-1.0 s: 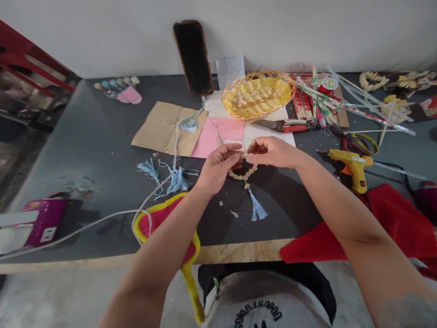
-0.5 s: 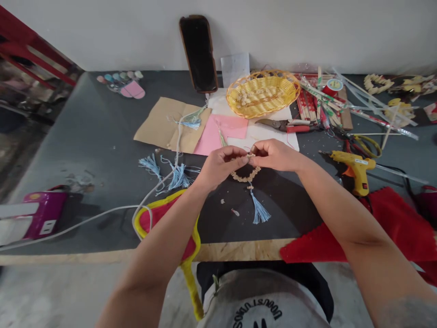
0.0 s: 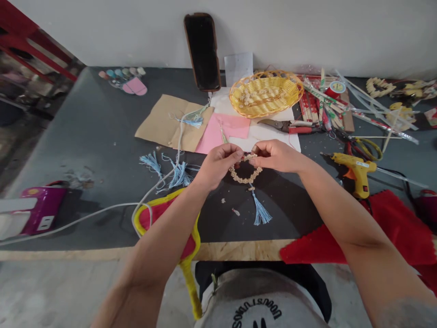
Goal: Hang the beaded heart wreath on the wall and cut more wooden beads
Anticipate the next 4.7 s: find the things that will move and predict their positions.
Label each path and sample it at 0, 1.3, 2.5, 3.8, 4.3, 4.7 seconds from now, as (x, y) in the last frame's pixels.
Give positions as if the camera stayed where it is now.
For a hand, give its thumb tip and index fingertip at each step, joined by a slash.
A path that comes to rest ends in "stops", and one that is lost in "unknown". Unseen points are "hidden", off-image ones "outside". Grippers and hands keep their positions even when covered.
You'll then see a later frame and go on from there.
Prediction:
beaded heart wreath with blue tassel: (246, 169) (248, 171) (248, 180) (253, 185) stops
thin red string: (246, 154) (247, 158) hidden hidden hidden (250, 162)
left hand: (247, 152)/(243, 156) (244, 160)/(244, 160) (250, 170)/(247, 167) (235, 171)/(234, 174) (227, 181)/(228, 184) (229, 166)/(232, 168)
right hand: (250, 163)/(255, 162) (250, 163)/(255, 163) (251, 172)/(255, 171) (256, 177)/(260, 173) (257, 163)/(256, 166) (256, 159)/(252, 157)

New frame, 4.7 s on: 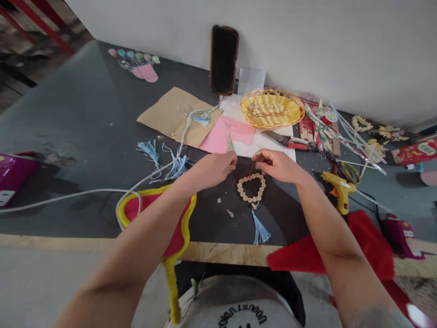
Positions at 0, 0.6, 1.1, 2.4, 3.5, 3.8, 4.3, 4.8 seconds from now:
beaded heart wreath with blue tassel: (251, 189) (251, 189) (254, 190) (280, 163) (271, 150) (274, 147) stops
thin red string: (251, 168) hidden hidden (314, 100) (314, 71) (298, 72) stops
left hand: (231, 168)/(233, 170) (237, 172)/(240, 173) (241, 171)/(243, 172) (285, 154)/(287, 148) (311, 92)/(296, 107) (306, 84)/(285, 103) (311, 82)/(288, 102) (308, 86)/(289, 101)
right hand: (257, 166)/(253, 163) (255, 165)/(251, 164) (255, 173)/(251, 172) (297, 138)/(299, 139) (291, 143)/(297, 149) (293, 138)/(298, 147) (296, 145)/(297, 150) (299, 146)/(294, 147)

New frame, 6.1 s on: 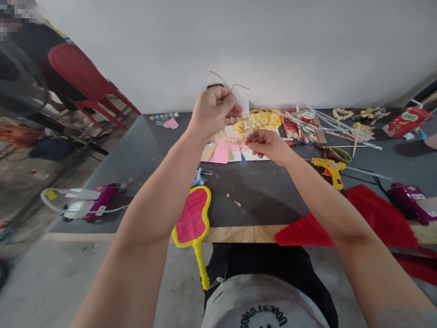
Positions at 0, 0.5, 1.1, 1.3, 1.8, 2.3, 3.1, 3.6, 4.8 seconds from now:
beaded heart wreath with blue tassel: (238, 130) (231, 124) (231, 126) (238, 133) (252, 186) (249, 182) (245, 174) stops
thin red string: (231, 90) (225, 81) (224, 85) (233, 98) (247, 153) (248, 148) (251, 152) (249, 154) (250, 156)
left hand: (238, 95)/(234, 102) (233, 85)/(230, 92) (230, 88)/(228, 94) (238, 104)/(236, 109) (260, 162)/(258, 164) (256, 158)/(253, 161) (253, 154)/(248, 157) (254, 155)/(249, 159) (254, 155)/(252, 159)
right hand: (246, 146)/(248, 142) (246, 155)/(244, 150) (253, 135)/(253, 133) (254, 124)/(253, 126) (247, 154)/(248, 155) (253, 146)/(257, 145) (257, 156)/(261, 159) (254, 153)/(249, 152) (254, 154)/(252, 157)

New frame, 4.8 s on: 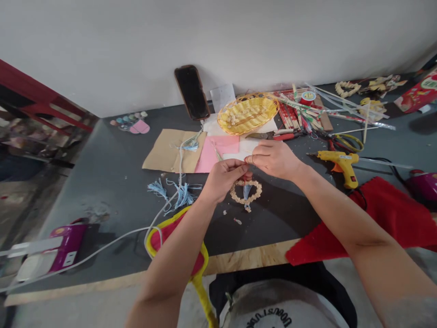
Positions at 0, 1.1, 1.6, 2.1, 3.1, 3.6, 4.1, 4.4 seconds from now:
beaded heart wreath with blue tassel: (246, 191) (244, 193) (244, 190) (239, 178) (238, 170) (241, 172) (236, 172) (235, 168)
thin red string: (246, 165) (249, 165) (248, 162) (238, 146) (223, 135) (227, 140) (221, 137) (223, 136)
long pale wooden stick: (367, 123) (367, 123) (367, 123) (367, 123) (367, 123) (376, 113) (391, 97) (266, 138)
left hand: (252, 166)/(249, 168) (253, 169)/(248, 173) (251, 166)/(247, 168) (238, 153)/(235, 156) (236, 137)/(228, 143) (242, 143)/(231, 148) (232, 141)/(225, 148) (229, 136)/(225, 143)
right hand: (251, 161)/(248, 164) (253, 168)/(259, 166) (250, 157)/(253, 158) (244, 170)/(244, 165) (292, 112)/(288, 111) unknown

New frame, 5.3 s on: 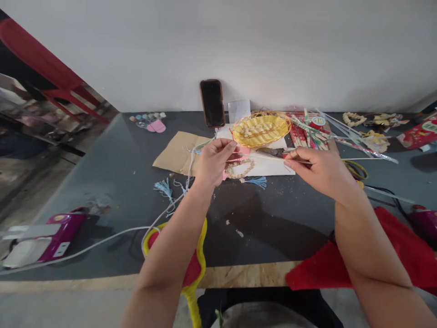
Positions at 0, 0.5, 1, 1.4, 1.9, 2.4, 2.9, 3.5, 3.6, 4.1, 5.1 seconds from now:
beaded heart wreath with blue tassel: (240, 168) (240, 169) (241, 170) (249, 178) (251, 179) (252, 175) (258, 164) (263, 151) (262, 148) (265, 156) (269, 156)
thin red string: (236, 143) (237, 145) (239, 145) (245, 146) (244, 150) (251, 150) (256, 142) (266, 108) (267, 101) (274, 122) (278, 118)
long pale wooden stick: (272, 154) (272, 155) (271, 155) (267, 149) (261, 152) (272, 148) (266, 137) (282, 99) (282, 90) (270, 98) (272, 90)
left hand: (239, 141)/(235, 146) (240, 142)/(236, 148) (243, 144)/(238, 149) (247, 144)/(245, 144) (256, 154)/(253, 156) (260, 167)/(258, 150) (254, 162)/(253, 139) (260, 157)/(253, 158) (257, 150)/(252, 153) (259, 145)/(255, 157) (267, 159)/(265, 152)
right hand: (289, 162)/(287, 164) (288, 162)/(286, 163) (285, 162)/(283, 164) (284, 156)/(282, 157) (277, 158)/(276, 160) (284, 155)/(281, 156) (291, 151)/(288, 153) (298, 123)/(293, 132) (294, 121)/(289, 127) (276, 134)/(273, 138) (275, 129)/(275, 137)

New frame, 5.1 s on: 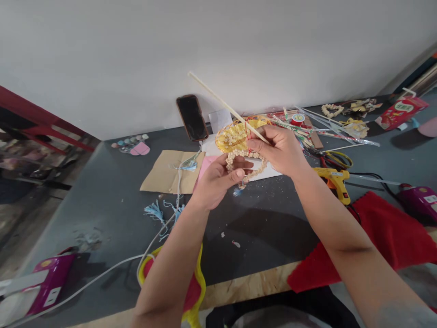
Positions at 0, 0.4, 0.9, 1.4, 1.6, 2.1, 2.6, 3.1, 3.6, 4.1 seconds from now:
beaded heart wreath with blue tassel: (246, 166) (247, 159) (245, 158) (244, 159) (243, 159) (243, 160) (238, 163) stops
thin red string: (247, 128) (259, 112) (261, 115) (257, 117) (255, 119) (254, 120) (249, 126) stops
long pale wooden stick: (229, 108) (243, 86) (248, 79) (239, 87) (241, 85) (239, 87) (235, 95) (241, 89) (240, 93) (241, 93)
left hand: (244, 170)/(243, 162) (251, 172)/(244, 159) (251, 169)/(242, 157) (254, 170)/(242, 157) (254, 170)/(242, 157) (253, 171)/(239, 161) (224, 151)/(232, 158) stops
right hand: (244, 141)/(250, 146) (251, 131)/(255, 138) (251, 131)/(255, 138) (253, 133)/(255, 140) (253, 133)/(255, 141) (253, 134)/(254, 141) (250, 135)/(252, 147) (249, 140)/(252, 151) stops

